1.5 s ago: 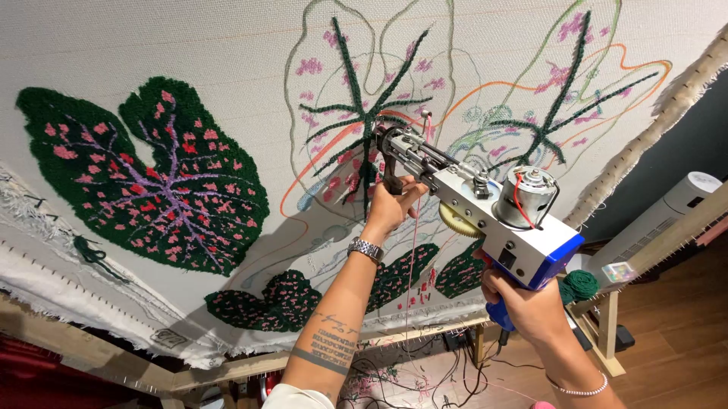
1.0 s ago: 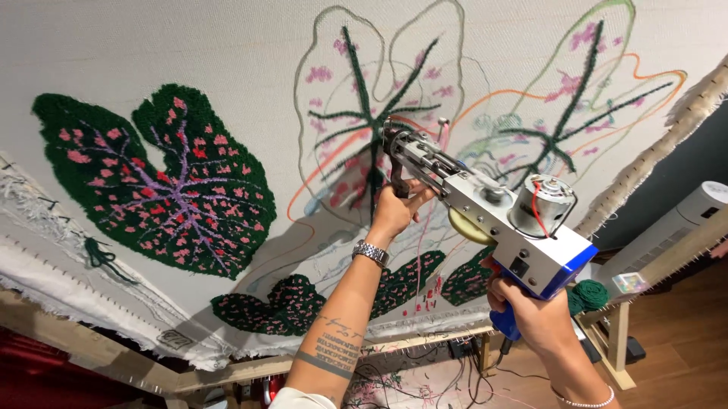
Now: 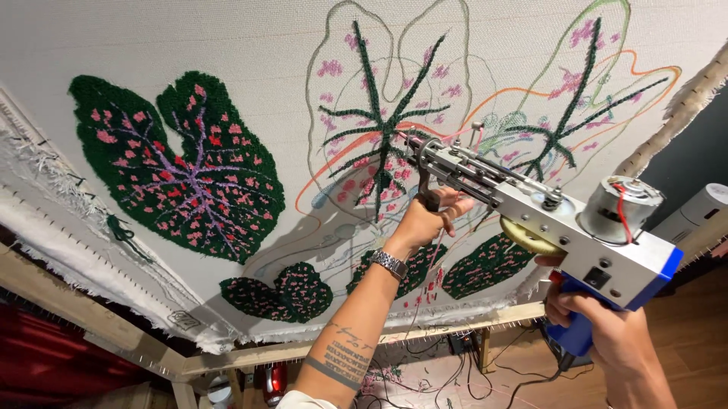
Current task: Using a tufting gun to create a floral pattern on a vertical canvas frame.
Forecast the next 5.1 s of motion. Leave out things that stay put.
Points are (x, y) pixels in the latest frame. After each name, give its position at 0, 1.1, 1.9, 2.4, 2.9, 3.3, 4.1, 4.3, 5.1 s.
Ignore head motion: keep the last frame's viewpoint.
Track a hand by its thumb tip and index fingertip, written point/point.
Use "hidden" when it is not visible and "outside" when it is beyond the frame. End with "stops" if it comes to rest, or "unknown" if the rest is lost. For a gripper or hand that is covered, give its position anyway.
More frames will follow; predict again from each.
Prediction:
silver and blue tufting gun: (552, 227) (578, 229) (554, 222) (542, 215) (514, 208) (494, 207) (507, 210) (529, 217) (533, 218)
left hand: (468, 205)/(462, 196) (478, 212)/(481, 209) (465, 212)/(464, 218) (464, 209)/(460, 206) (449, 197)/(443, 197) (432, 191)/(431, 189) (431, 188)/(435, 187) (453, 201)/(449, 203) (456, 209)/(454, 213)
right hand: (564, 297)/(552, 272) (599, 302)/(577, 282) (572, 292)/(546, 265) (558, 285)/(535, 260) (522, 276)/(508, 256) (497, 268)/(495, 253) (512, 275)/(503, 256) (540, 285)/(533, 267) (549, 289)/(534, 265)

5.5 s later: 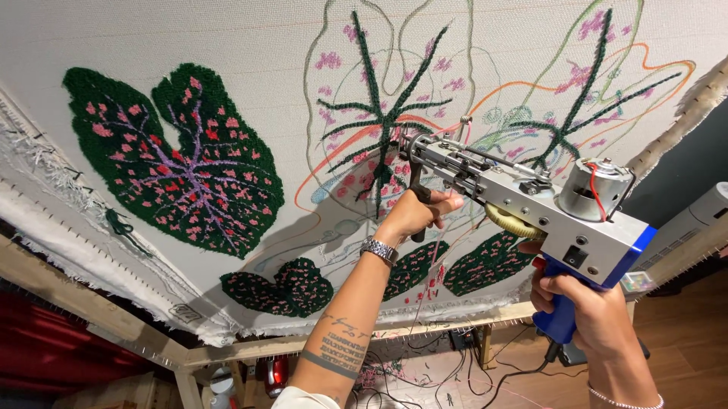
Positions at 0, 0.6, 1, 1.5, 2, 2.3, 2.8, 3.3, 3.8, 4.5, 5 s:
silver and blue tufting gun: (531, 211) (512, 204) (502, 205) (512, 204) (553, 214) (579, 216) (581, 224) (564, 227) (548, 225) (523, 213) (498, 208)
left hand: (461, 202)/(456, 202) (448, 188)/(449, 193) (440, 183)/(439, 188) (447, 181)/(448, 180) (464, 193)/(471, 196) (473, 188)/(480, 192) (405, 146)/(388, 134) (396, 147)/(392, 141) (408, 175)/(406, 174) (450, 196)/(449, 195) (436, 184)/(432, 185)
right hand: (545, 281)/(528, 254) (522, 271)/(514, 254) (508, 267)/(504, 247) (514, 267)/(509, 247) (566, 288)/(552, 254) (589, 295)/(568, 260) (595, 306)/(583, 262) (579, 303)/(571, 266) (562, 298)/(551, 273) (536, 282)/(530, 258) (504, 269)/(501, 255)

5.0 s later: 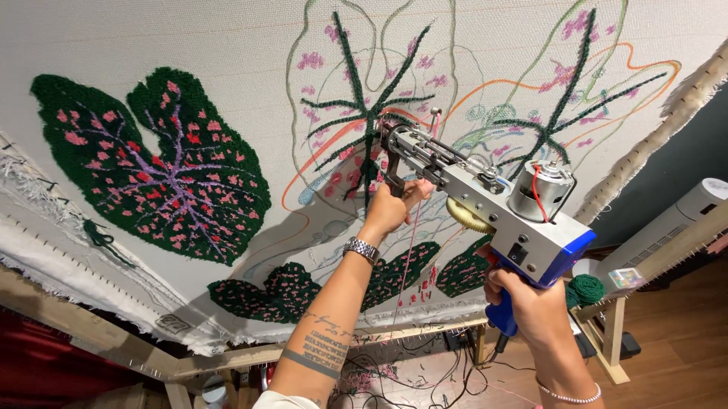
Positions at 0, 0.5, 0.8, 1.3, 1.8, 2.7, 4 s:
silver and blue tufting gun: (491, 209) (494, 208) (510, 212) (557, 225) (557, 231) (538, 215) (497, 213)
left hand: (429, 185)/(426, 186) (427, 187)/(423, 183) (434, 193)/(432, 183) (456, 207)/(466, 210) (457, 216)/(467, 216) (447, 202)/(456, 201) (429, 190)/(426, 188)
right hand: (498, 270)/(495, 256) (498, 271)/(492, 254) (516, 282)/(505, 258) (569, 304)/(552, 275) (579, 311)/(564, 281) (554, 289)/(536, 265) (507, 273)/(504, 254)

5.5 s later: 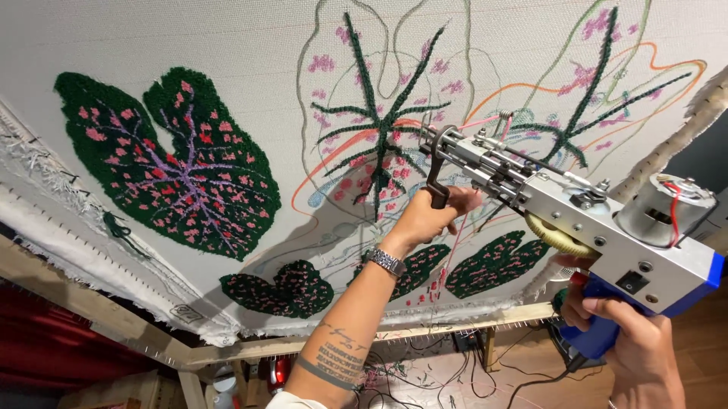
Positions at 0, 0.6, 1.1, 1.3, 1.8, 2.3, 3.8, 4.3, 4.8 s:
silver and blue tufting gun: (580, 226) (597, 239) (567, 237) (565, 237) (556, 237) (559, 235) (504, 237) (493, 241) (491, 239)
left hand: (458, 208)/(472, 195) (399, 146)/(395, 139) (398, 146)/(389, 137) (396, 147)/(392, 143) (447, 213)/(439, 192) (463, 212)/(467, 218) (459, 231)/(439, 236) (447, 234)/(427, 229) (441, 229)/(423, 231)
right hand: (594, 302)/(588, 277) (605, 317)/(595, 296) (586, 316)/(575, 294) (584, 318)/(578, 290) (576, 310)/(563, 287) (579, 310)/(559, 278) (539, 292)/(495, 291) (518, 298)/(488, 300) (522, 296)/(488, 296)

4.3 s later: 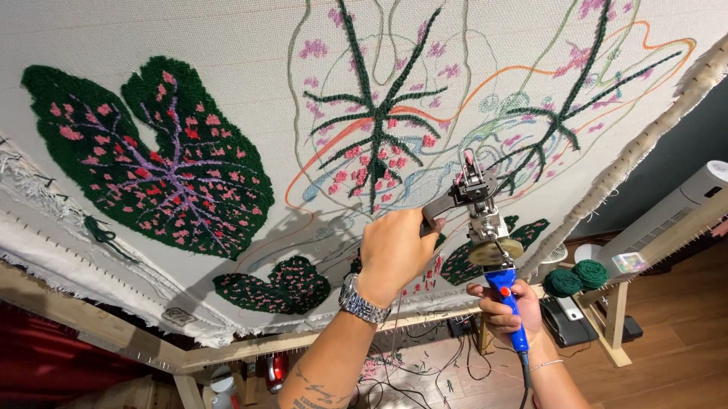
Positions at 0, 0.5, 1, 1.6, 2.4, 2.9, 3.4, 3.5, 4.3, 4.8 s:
silver and blue tufting gun: (489, 229) (487, 228) (541, 221) (545, 223) (515, 209) (487, 207) (508, 219) (509, 220) (497, 206) (490, 206)
left hand: (443, 225)/(422, 220) (437, 220)/(418, 222) (452, 209)/(451, 208) (453, 197)/(451, 199) (442, 179)/(440, 184) (428, 175)/(424, 174) (439, 186)/(437, 192) (440, 186)/(439, 192) (433, 177)/(433, 182) (433, 173)/(430, 178)
right hand: (514, 286)/(485, 288) (518, 283)/(485, 285) (561, 280)/(539, 275) (556, 283)/(552, 262) (521, 267)/(522, 252) (491, 275)/(493, 258) (518, 287)/(515, 259) (520, 289)/(516, 263) (509, 274)/(507, 253) (495, 274)/(499, 258)

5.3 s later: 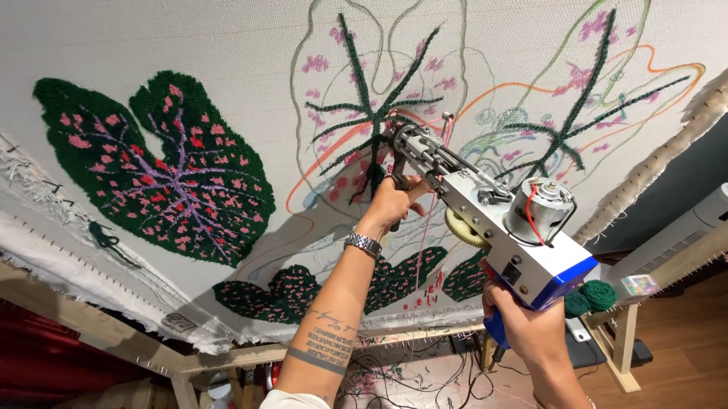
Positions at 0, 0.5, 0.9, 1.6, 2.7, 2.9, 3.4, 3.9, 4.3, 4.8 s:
silver and blue tufting gun: (489, 217) (484, 214) (527, 229) (538, 232) (491, 216) (493, 218) (499, 214) (536, 233) (560, 242) (569, 253)
left hand: (430, 184)/(427, 186) (430, 180)/(429, 184) (449, 199)/(458, 197) (459, 214)/(462, 219) (438, 191)/(438, 194) (439, 189)/(436, 191) (439, 187)/(438, 187) (446, 204)/(457, 208) (454, 208)/(462, 207) (396, 153)/(384, 144)
right hand: (493, 286)/(495, 265) (488, 284)/(490, 267) (543, 299)/(543, 270) (554, 304)/(551, 271) (499, 285)/(500, 264) (496, 283)/(498, 265) (506, 283)/(506, 263) (548, 302)/(548, 271) (568, 321)/(568, 282) (577, 332)/(575, 305)

